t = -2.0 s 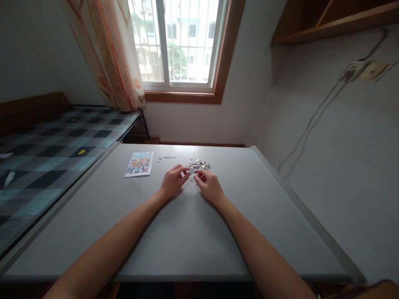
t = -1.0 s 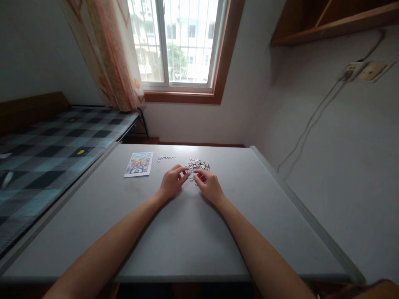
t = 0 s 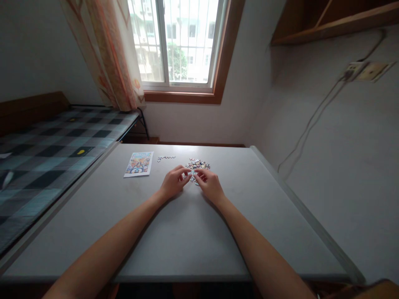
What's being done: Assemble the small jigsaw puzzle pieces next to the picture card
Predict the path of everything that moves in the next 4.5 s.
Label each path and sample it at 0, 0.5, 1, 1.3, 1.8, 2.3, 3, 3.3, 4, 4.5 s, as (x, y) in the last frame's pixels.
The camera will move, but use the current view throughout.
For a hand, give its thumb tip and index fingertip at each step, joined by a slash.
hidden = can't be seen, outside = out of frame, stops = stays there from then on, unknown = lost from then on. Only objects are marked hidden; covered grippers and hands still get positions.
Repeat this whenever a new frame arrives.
light blue puzzle piece: (193, 173) (193, 173) (193, 173) (193, 173) (193, 174) (193, 173) (181, 165) (167, 167) (166, 165) (165, 163)
left hand: (190, 176)/(192, 173) (191, 176)/(192, 173) (190, 176)/(192, 174) (190, 176)/(192, 174) (190, 176)/(192, 174) (190, 176)/(192, 173) (179, 168)/(179, 165) (167, 167)/(165, 166) (180, 175)/(170, 172) (176, 172)/(169, 165)

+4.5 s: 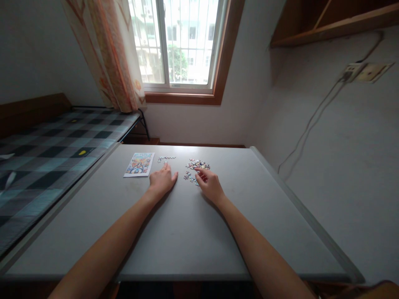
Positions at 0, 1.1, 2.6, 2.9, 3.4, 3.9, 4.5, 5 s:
left hand: (177, 172)/(169, 166) (175, 173)/(169, 165) (174, 171)/(166, 163) (173, 169)/(165, 163) (172, 169)/(164, 162) (176, 171)/(174, 165) (185, 179)/(186, 176) (185, 179)/(186, 175)
right hand: (196, 175)/(193, 170) (196, 176)/(192, 175) (194, 177)/(191, 177) (194, 177)/(191, 177) (194, 178)/(191, 178) (203, 172)/(199, 170) (200, 182)/(200, 181) (199, 184)/(199, 183)

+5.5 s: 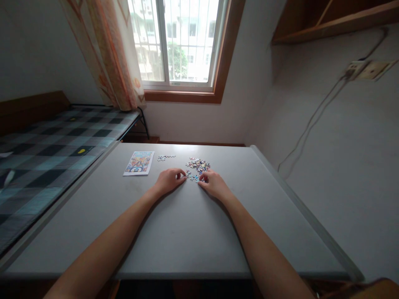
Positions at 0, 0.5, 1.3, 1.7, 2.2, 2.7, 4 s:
dark puzzle piece: (187, 178) (187, 178) (188, 178) (189, 174) (194, 176) stops
right hand: (200, 182)/(200, 182) (199, 182)/(199, 182) (198, 180)/(199, 181) (199, 178)/(199, 180) stops

